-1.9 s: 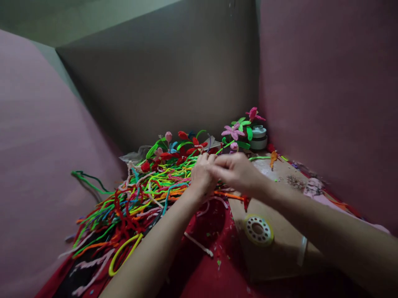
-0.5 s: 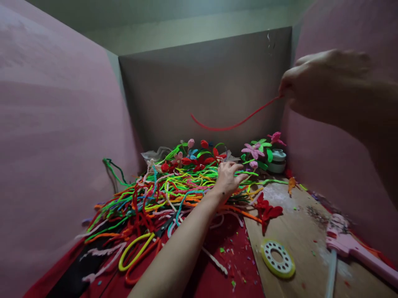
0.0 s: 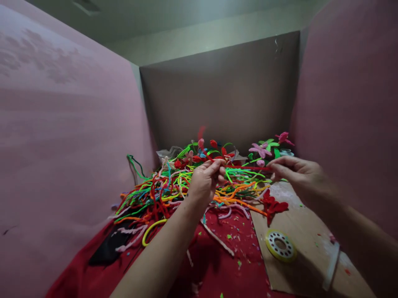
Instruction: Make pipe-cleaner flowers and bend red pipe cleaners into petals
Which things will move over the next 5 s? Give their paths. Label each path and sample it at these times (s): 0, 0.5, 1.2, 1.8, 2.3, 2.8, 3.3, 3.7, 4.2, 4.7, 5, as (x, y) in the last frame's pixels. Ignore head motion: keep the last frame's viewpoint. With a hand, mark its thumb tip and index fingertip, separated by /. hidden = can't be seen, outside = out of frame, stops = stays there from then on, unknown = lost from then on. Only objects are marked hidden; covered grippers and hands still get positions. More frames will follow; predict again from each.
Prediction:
red pipe cleaner: (233, 166) (239, 188) (228, 179) (228, 180) (229, 181) (229, 187) (227, 187) (227, 188) (233, 184) stops
left hand: (222, 162)/(225, 163) (236, 187)/(235, 190) (241, 195)/(239, 195) (238, 191)/(244, 193) (239, 191)/(233, 190) (235, 188)/(232, 194) (235, 187)/(227, 193) (233, 186)/(226, 194) (240, 194)/(234, 200) (241, 195)/(235, 202) (242, 199)/(239, 205)
right hand: (270, 166)/(267, 167) (243, 187)/(241, 191) (243, 200)/(244, 203) (243, 201)/(240, 201) (240, 206)/(244, 208) (237, 211)/(240, 214) (235, 210)/(240, 218) (236, 207)/(237, 214) (238, 204)/(236, 209) (238, 205)/(241, 212) (240, 205)/(243, 211)

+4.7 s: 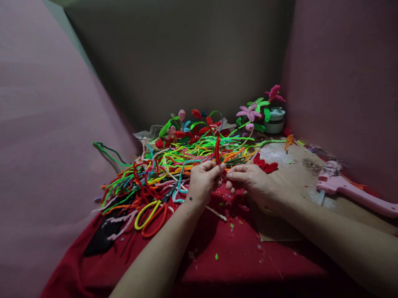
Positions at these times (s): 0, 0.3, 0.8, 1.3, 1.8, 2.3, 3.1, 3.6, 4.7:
red pipe cleaner: (218, 155) (220, 155) (238, 168) (223, 173) (224, 157) (222, 166) (222, 174) stops
left hand: (227, 165)/(222, 174) (228, 169)/(225, 176) (225, 179)/(224, 182) (227, 178)/(219, 185) (230, 174)/(224, 181) (220, 166)/(217, 171) (220, 171)/(218, 178) (225, 173)/(222, 181) (224, 168)/(221, 178)
right hand: (225, 175)/(228, 182) (227, 175)/(230, 180) (230, 182)/(234, 187) (234, 179)/(230, 186) (232, 177)/(232, 185) (227, 173)/(228, 182) (225, 176)/(227, 186) (224, 184)/(226, 187) (226, 182)/(226, 186)

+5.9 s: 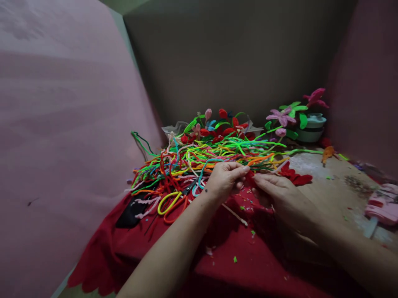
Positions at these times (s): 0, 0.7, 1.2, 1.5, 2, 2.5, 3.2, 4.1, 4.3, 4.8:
red pipe cleaner: (250, 177) (249, 186) (259, 174) (264, 173) (261, 170) (268, 172) (266, 169) (262, 169) (270, 168) (266, 168)
left hand: (253, 167)/(246, 177) (255, 175)/(254, 181) (266, 179)/(257, 184) (270, 191)/(264, 201) (257, 182)/(257, 189) (259, 174)/(262, 172) (259, 177)/(258, 180) (256, 178)/(256, 183) (266, 180)/(261, 171) (256, 180)/(267, 181)
right hand: (252, 178)/(254, 193) (250, 183)/(247, 198) (258, 170)/(258, 171) (259, 169)/(258, 168) (263, 168)/(266, 168) (264, 167)/(266, 170) (262, 172)/(261, 169) (260, 177)/(257, 172) (264, 172)/(263, 168) (262, 176)/(259, 173)

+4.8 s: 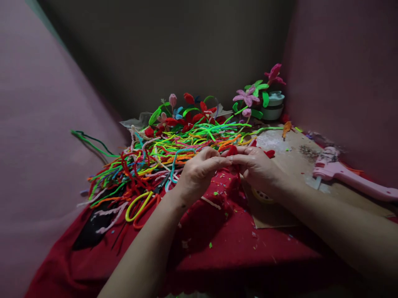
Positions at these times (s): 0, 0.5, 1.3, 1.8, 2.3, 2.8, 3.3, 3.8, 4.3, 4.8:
red pipe cleaner: (231, 151) (228, 155) (226, 154) (228, 156) (228, 155) (230, 154) (228, 155) (214, 148) (219, 150) (222, 151)
left hand: (221, 166)/(232, 165) (215, 167)/(223, 159) (224, 166)/(216, 146) (223, 162)/(223, 165) (226, 166)/(226, 168) (227, 169)/(225, 168) (225, 165)/(223, 172) (212, 161)/(213, 163) (216, 166)/(221, 163) (217, 163)/(223, 155)
right hand: (228, 161)/(225, 158) (224, 164)/(222, 163) (224, 161)/(223, 164) (224, 162)/(223, 164) (224, 160)/(226, 167) (226, 156)/(229, 162) (224, 156)/(226, 163) (220, 159)/(222, 164) (225, 158)/(226, 158) (223, 158)/(225, 160)

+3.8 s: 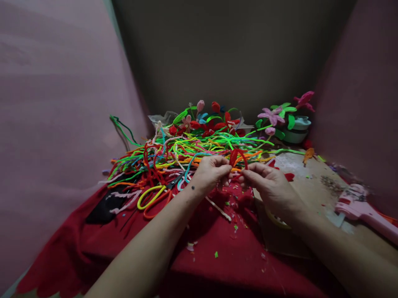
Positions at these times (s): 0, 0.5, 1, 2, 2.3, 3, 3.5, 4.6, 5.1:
red pipe cleaner: (238, 158) (242, 161) (244, 162) (248, 175) (248, 177) (246, 165) (243, 170) (240, 176) (236, 180)
left hand: (233, 169)/(234, 172) (236, 175)/(241, 174) (237, 172)/(243, 166) (244, 184)/(246, 183) (236, 187)/(236, 187) (243, 176)/(239, 179) (247, 183)/(237, 178) (242, 171)/(240, 178) (235, 176)/(237, 181)
right hand: (243, 170)/(243, 175) (248, 169)/(248, 170) (246, 169)/(247, 171) (248, 165)/(250, 171) (250, 164)/(250, 169) (243, 172)/(240, 174) (242, 173)/(245, 182) (238, 181)/(233, 190) (234, 185)/(242, 195)

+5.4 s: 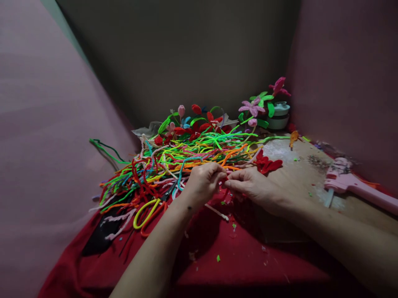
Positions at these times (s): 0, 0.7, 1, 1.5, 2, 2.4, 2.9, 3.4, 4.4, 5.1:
left hand: (225, 175)/(227, 179) (230, 172)/(226, 177) (230, 171)/(225, 179) (232, 174)/(225, 182) (231, 175)/(224, 182) (230, 174)/(227, 177) (232, 180)/(229, 184) (230, 173)/(231, 179) (232, 173)/(227, 179) (227, 170)/(221, 175)
right hand: (225, 185)/(233, 194) (226, 177)/(227, 191) (231, 177)/(232, 183) (231, 180)/(231, 186) (233, 181)/(234, 184) (227, 183)/(230, 189) (226, 191)/(224, 195) (225, 184)/(232, 193) (227, 184)/(233, 192) (223, 183)/(234, 189)

